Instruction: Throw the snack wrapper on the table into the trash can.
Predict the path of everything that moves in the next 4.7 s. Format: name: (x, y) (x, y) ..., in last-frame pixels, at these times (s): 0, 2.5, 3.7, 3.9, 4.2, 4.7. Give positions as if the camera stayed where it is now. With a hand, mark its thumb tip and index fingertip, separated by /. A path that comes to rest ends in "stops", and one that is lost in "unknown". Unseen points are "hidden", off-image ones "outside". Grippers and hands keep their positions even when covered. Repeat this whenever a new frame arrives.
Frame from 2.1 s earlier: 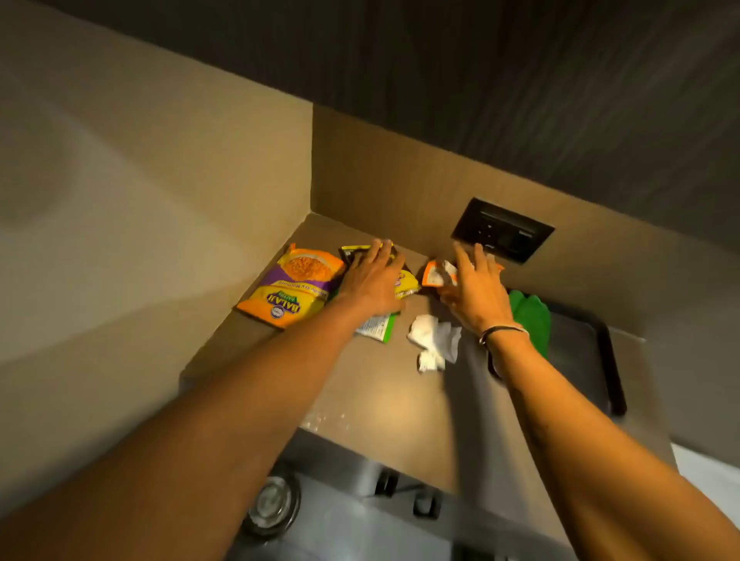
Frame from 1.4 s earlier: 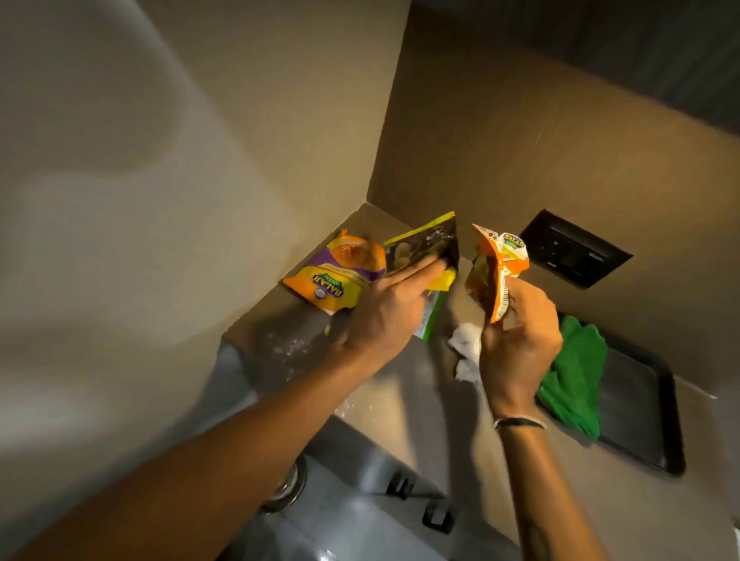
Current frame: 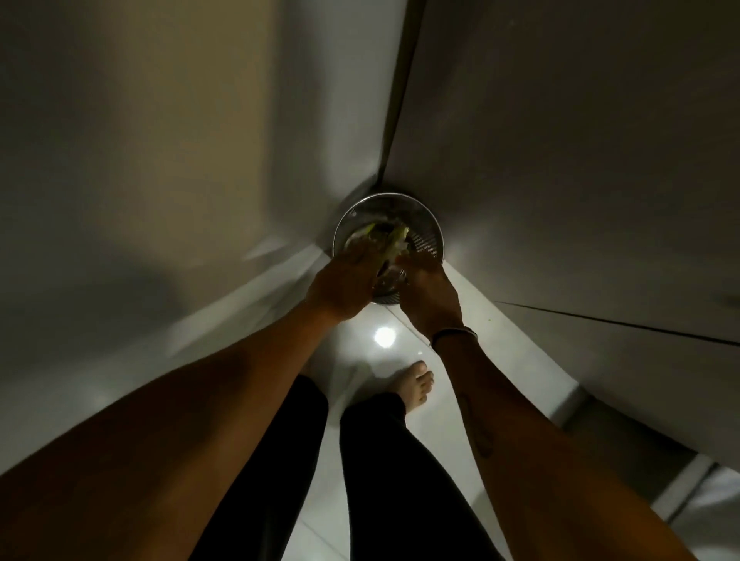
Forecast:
orange and purple snack bag: hidden hidden (397, 245) (404, 263) stops

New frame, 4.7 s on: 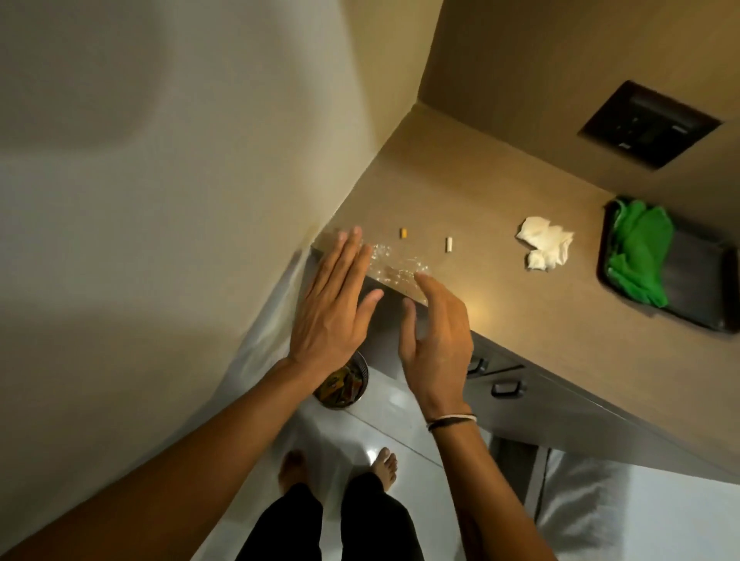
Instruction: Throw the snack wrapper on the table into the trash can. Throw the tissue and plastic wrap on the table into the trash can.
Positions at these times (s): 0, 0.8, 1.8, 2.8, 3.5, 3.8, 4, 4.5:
crumpled white tissue: (545, 243) (544, 239) (336, 324) (340, 363) stops
left hand: (377, 288)/(362, 244) (515, 241)/(543, 211) (315, 349)/(314, 339) (338, 403)/(330, 379) (411, 249)/(398, 221) (410, 233)/(400, 227) (410, 229)/(406, 230) (332, 367)/(331, 369)
right hand: (409, 302)/(421, 277) (542, 258)/(554, 242) (358, 358)/(357, 345) (349, 399)/(359, 370) (439, 260)/(449, 232) (453, 238)/(450, 232) (456, 238)/(450, 236) (357, 383)/(356, 379)

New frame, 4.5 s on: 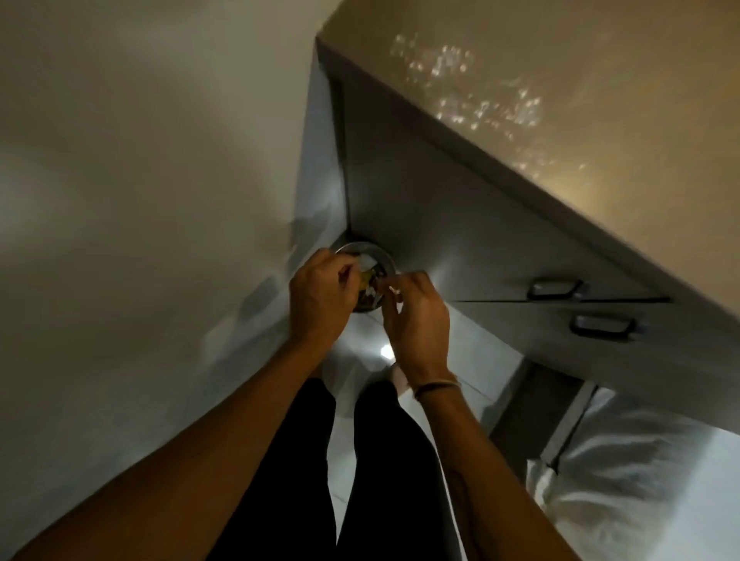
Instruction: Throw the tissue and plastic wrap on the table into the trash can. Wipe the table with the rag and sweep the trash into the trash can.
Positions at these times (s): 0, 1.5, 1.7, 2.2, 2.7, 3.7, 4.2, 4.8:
green rag: outside outside outside outside outside (385, 281) (378, 281) (492, 181)
round metal mesh trash can: (365, 275) (365, 275) (365, 275) (365, 275) (365, 275) (360, 277) (362, 285) (368, 256)
left hand: (350, 265)/(349, 268) outside outside outside outside (346, 294)/(323, 271) (342, 298)/(326, 280) (313, 287)/(294, 235)
right hand: (383, 290)/(382, 284) outside outside outside outside (398, 314)/(392, 282) (392, 321)/(388, 282) (513, 292)/(549, 168)

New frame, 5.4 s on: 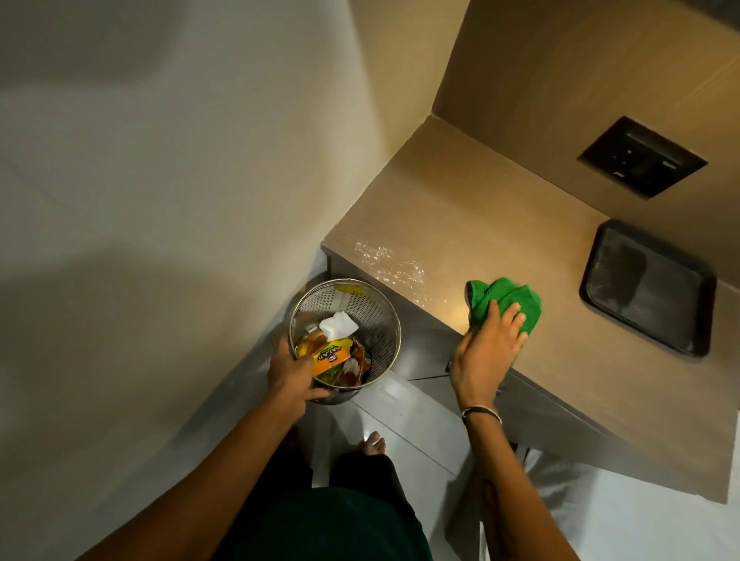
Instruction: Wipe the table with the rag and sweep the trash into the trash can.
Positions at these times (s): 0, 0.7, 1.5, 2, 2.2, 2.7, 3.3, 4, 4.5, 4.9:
green rag: (504, 303) (354, 231) (465, 269) (472, 257) (416, 210) (333, 258) (523, 311) (365, 221) (331, 369) (354, 396)
round metal mesh trash can: (345, 338) (323, 332) (338, 335) (341, 324) (341, 324) (332, 330) (359, 337) (362, 356) (331, 389) (322, 401)
left hand: (315, 348)/(303, 333) (300, 352)/(292, 324) (308, 346)/(298, 329) (306, 346)/(297, 330) (303, 360)/(296, 334) (298, 354)/(294, 331) (317, 359)/(312, 341) (316, 369)/(313, 347) (315, 393)/(299, 369) (317, 412)/(305, 398)
right hand: (477, 326)/(500, 304) (346, 271)/(348, 227) (450, 304)/(472, 268) (431, 254)/(476, 241) (370, 224)/(414, 197) (344, 292)/(318, 260) (483, 320)/(516, 306) (340, 255)/(354, 216) (350, 391)/(333, 354) (362, 430)/(350, 400)

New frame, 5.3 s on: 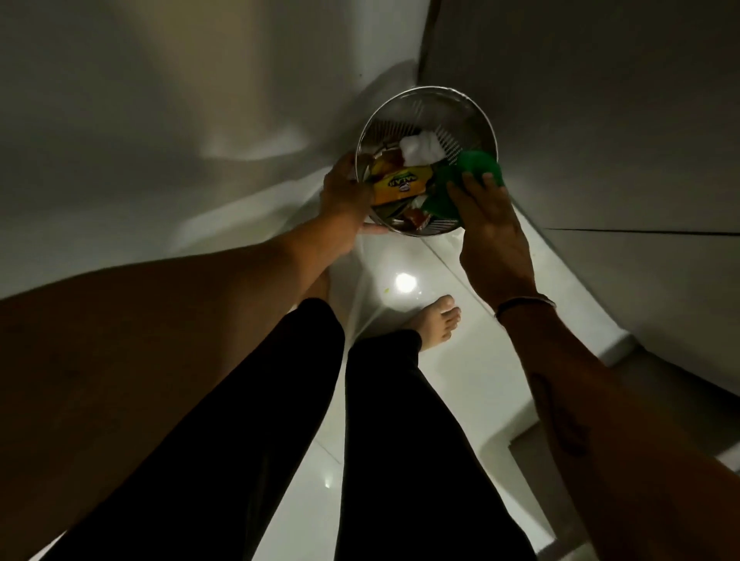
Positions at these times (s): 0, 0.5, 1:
green rag: (465, 182) (476, 153) hidden
left hand: (377, 197)/(378, 157) (397, 174)/(374, 106) unknown
right hand: (477, 225)/(461, 184) (486, 219)/(475, 146) unknown

